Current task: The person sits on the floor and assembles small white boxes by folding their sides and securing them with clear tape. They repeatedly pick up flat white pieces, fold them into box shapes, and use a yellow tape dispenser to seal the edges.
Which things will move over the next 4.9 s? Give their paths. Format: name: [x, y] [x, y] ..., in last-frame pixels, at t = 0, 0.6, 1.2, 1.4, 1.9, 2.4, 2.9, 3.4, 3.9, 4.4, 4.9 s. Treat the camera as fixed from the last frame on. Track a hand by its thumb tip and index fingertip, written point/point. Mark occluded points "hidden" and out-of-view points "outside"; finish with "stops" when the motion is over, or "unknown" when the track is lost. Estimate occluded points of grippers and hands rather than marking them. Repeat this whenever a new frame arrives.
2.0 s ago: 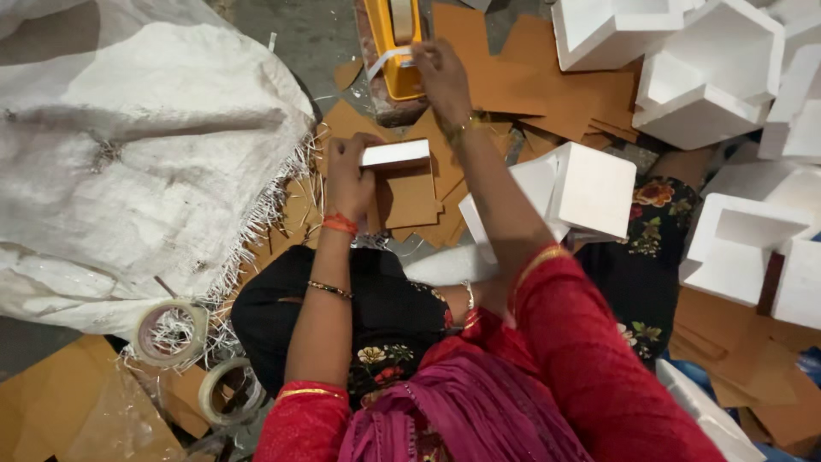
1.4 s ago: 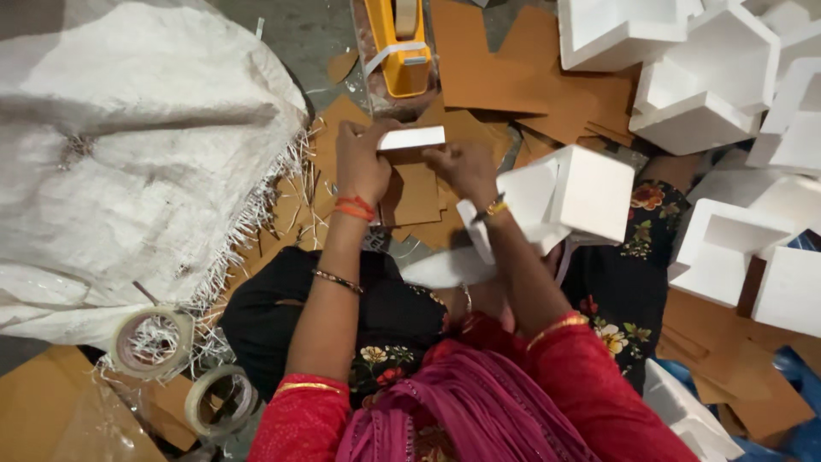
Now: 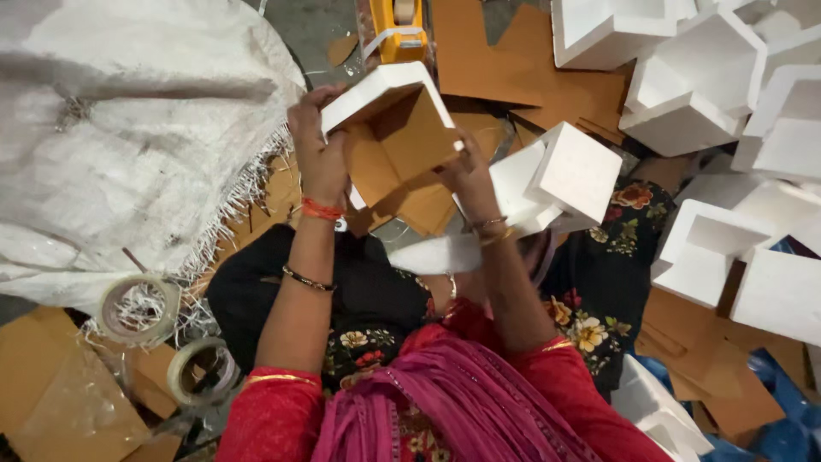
white foam corner covered with brown card: [391, 135] [389, 141] [395, 134] [402, 130] [428, 158] [401, 148] [398, 145] [407, 139] [421, 148] [451, 160] [420, 149]
left hand: [341, 137]/[337, 94] [389, 121]/[397, 101] [395, 121]/[398, 96] [397, 129]/[401, 92] [419, 156]/[425, 132] [343, 124]/[357, 100] [400, 122]/[403, 103] [408, 127]/[407, 102] [405, 136]/[417, 114] [407, 135]/[392, 103] [395, 124]/[382, 102]
right hand: [446, 157]/[449, 132] [452, 50]/[444, 46] [419, 141]/[422, 160] [407, 132]/[422, 112] [434, 131]/[437, 114] [452, 135]/[462, 111] [421, 20]/[426, 26] [416, 140]/[427, 130] [427, 126]/[416, 103] [480, 139]/[482, 112] [417, 18]/[418, 22]

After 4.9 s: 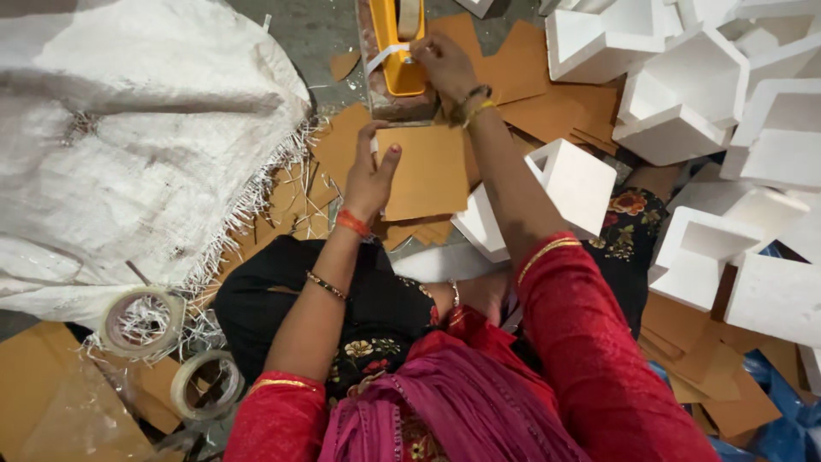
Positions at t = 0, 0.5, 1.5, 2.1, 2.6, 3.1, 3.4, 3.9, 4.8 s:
white foam corner covered with brown card: [421, 171] [432, 164] [459, 179] hidden hidden hidden hidden hidden hidden
white foam corner piece: [575, 187] [575, 187] [575, 187] [575, 187] [561, 187] [415, 216] [404, 216] [423, 199] [420, 191]
notched brown cardboard sheet: [500, 71] [500, 71] [500, 71] [500, 71] [500, 71] [500, 71] [500, 71] [459, 84] [483, 63]
notched tan cardboard sheet: [344, 144] [344, 144] [344, 144] [344, 144] [400, 210] [369, 200] [372, 194] [368, 183] [368, 183]
left hand: [396, 148]/[383, 127] [417, 154]/[406, 133] [456, 238]/[468, 177] [384, 165]/[373, 145] [356, 178]/[315, 134] [342, 157]/[324, 141] [371, 171]/[361, 157] [412, 180]/[402, 146] [407, 176]/[397, 137]
right hand: [414, 46]/[415, 50] [422, 158]/[458, 116] [452, 194]/[475, 139] [565, 207]/[566, 162] [568, 234]/[592, 191] [458, 206]/[433, 181] [437, 191]/[417, 156] [448, 102]/[438, 65] [516, 100]/[512, 75]

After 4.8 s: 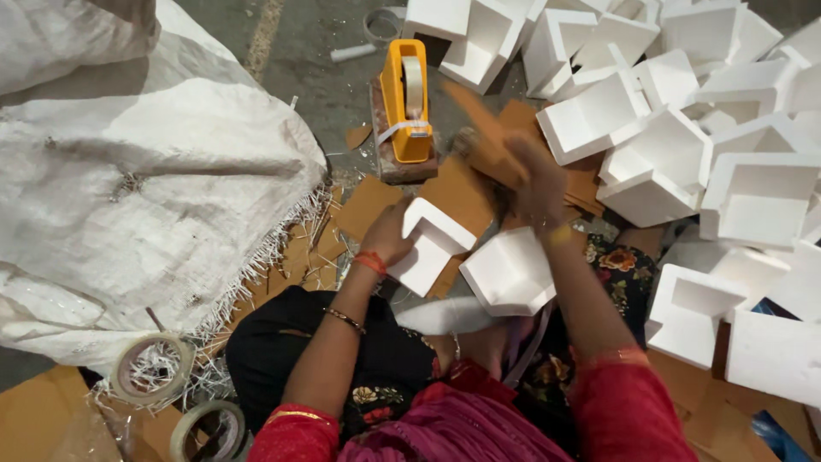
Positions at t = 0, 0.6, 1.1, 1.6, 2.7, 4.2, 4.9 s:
white foam corner piece: [430, 244] [417, 211] [423, 223] [419, 239] [402, 199] [410, 199] [398, 192]
notched brown cardboard sheet: [488, 135] [429, 259] [422, 251] [430, 271] [408, 226] [418, 227] [398, 218]
notched tan cardboard sheet: [430, 205] [430, 205] [430, 205] [511, 221] hidden [377, 196] hidden
left hand: [418, 230]/[410, 196] [397, 209]/[396, 195] [415, 237]/[404, 202] [396, 248]/[402, 203] [386, 212]/[364, 171] [374, 187]/[369, 169] [402, 191]/[401, 167]
right hand: [516, 166]/[512, 145] [435, 298]/[411, 276] [404, 297]/[408, 252] [506, 193]/[492, 196] [429, 207]/[431, 224] [448, 196]/[451, 174] [435, 184]/[436, 204]

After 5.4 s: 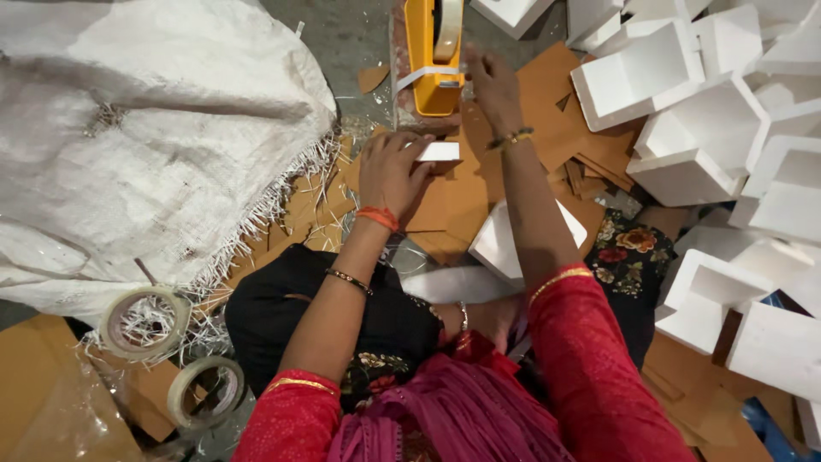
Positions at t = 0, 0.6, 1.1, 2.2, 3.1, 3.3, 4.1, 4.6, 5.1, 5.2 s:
white foam corner piece: [426, 167] [434, 167] [439, 168] [429, 164] [434, 161] [431, 162] [530, 216] [442, 190] stops
notched brown cardboard sheet: [430, 201] [435, 204] [438, 204] [424, 205] [431, 200] [428, 200] [509, 242] hidden hidden hidden
left hand: [430, 165]/[430, 138] [428, 168]/[435, 139] [427, 171]/[440, 145] [424, 156]/[426, 135] [424, 167]/[431, 134] [419, 168]/[429, 136] [482, 201]/[487, 167] [429, 164]/[418, 142] [439, 159]/[428, 147] [446, 163]/[431, 145]
right hand: [472, 53]/[470, 70] [440, 173]/[441, 187] [449, 104]/[437, 109] [444, 151]/[438, 132] [431, 169]/[445, 153] [450, 106]/[437, 105] [523, 205]/[512, 184] [454, 60]/[455, 66] [446, 166]/[478, 135] [445, 167]/[467, 144]

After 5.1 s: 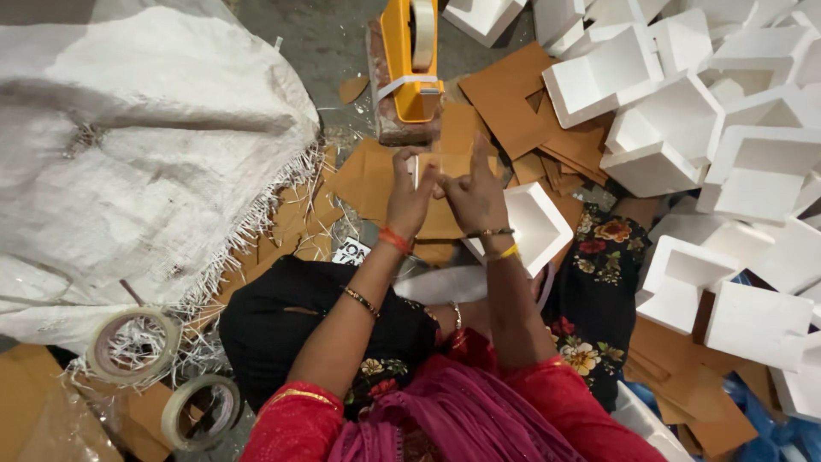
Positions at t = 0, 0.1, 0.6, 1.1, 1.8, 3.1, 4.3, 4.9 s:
white foam corner piece: [439, 193] [439, 194] [458, 209] [504, 255] hidden hidden hidden hidden
white foam corner piece: [529, 227] [529, 227] [529, 227] [529, 227] [529, 227] [487, 238] [438, 217] [424, 267]
notched tan cardboard sheet: [443, 199] [441, 203] [465, 214] [519, 275] hidden hidden hidden hidden
notched brown cardboard sheet: [516, 103] [516, 103] [516, 103] [516, 103] [516, 103] [516, 103] [514, 106] [456, 200]
notched tan cardboard sheet: [391, 177] [391, 177] [391, 177] [391, 177] [434, 186] [425, 210] [419, 184] [419, 184]
left hand: [429, 168]/[418, 156] [437, 172]/[420, 154] [454, 189]/[440, 160] [500, 324]/[533, 281] [395, 207]/[374, 187] [389, 221]/[377, 182] [423, 200]/[422, 158] [425, 199]/[417, 174]
right hand: [438, 176]/[468, 144] [436, 176]/[457, 153] [466, 121]/[460, 123] [511, 212]/[504, 196] [639, 106]/[655, 73] [503, 224]/[523, 206] [490, 145]/[513, 115] [496, 247]/[478, 221]

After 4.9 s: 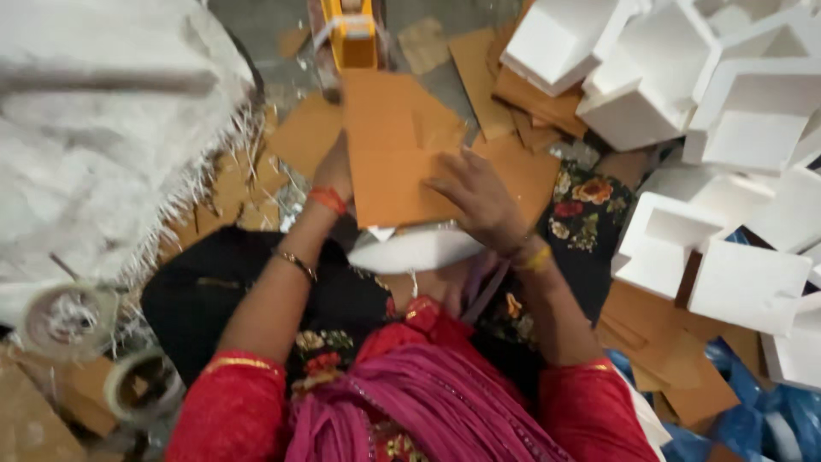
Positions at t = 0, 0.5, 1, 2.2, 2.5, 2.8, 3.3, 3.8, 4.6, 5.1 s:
white foam corner piece: [382, 228] [393, 180] [389, 185] [394, 170] [386, 152] [361, 126] [354, 115] [355, 113] [406, 169] [393, 138]
notched brown cardboard sheet: [400, 151] [445, 141] [464, 169] [401, 210] [386, 183] [361, 160] [353, 143] [351, 136] [373, 162] [385, 176]
notched tan cardboard sheet: [321, 135] [321, 135] [321, 135] [434, 135] [405, 138] [365, 99] [365, 89] [381, 102] [409, 122] [344, 135]
left hand: [384, 154]/[377, 127] [385, 168]/[377, 121] [378, 158]/[370, 126] [366, 171]/[374, 121] [364, 158]/[360, 107] [334, 134]/[334, 96] [329, 126]/[341, 87] [332, 124]/[347, 83] [390, 166]/[405, 155] [319, 111]/[330, 95]
right hand: [455, 207]/[432, 177] [451, 188]/[459, 156] [469, 216]/[470, 194] [496, 162]/[478, 160] [426, 139]/[425, 138] [417, 35]/[411, 45] [382, 5]/[390, 23] [382, 126]/[390, 142] [436, 141]/[429, 131] [427, 159]/[440, 132]

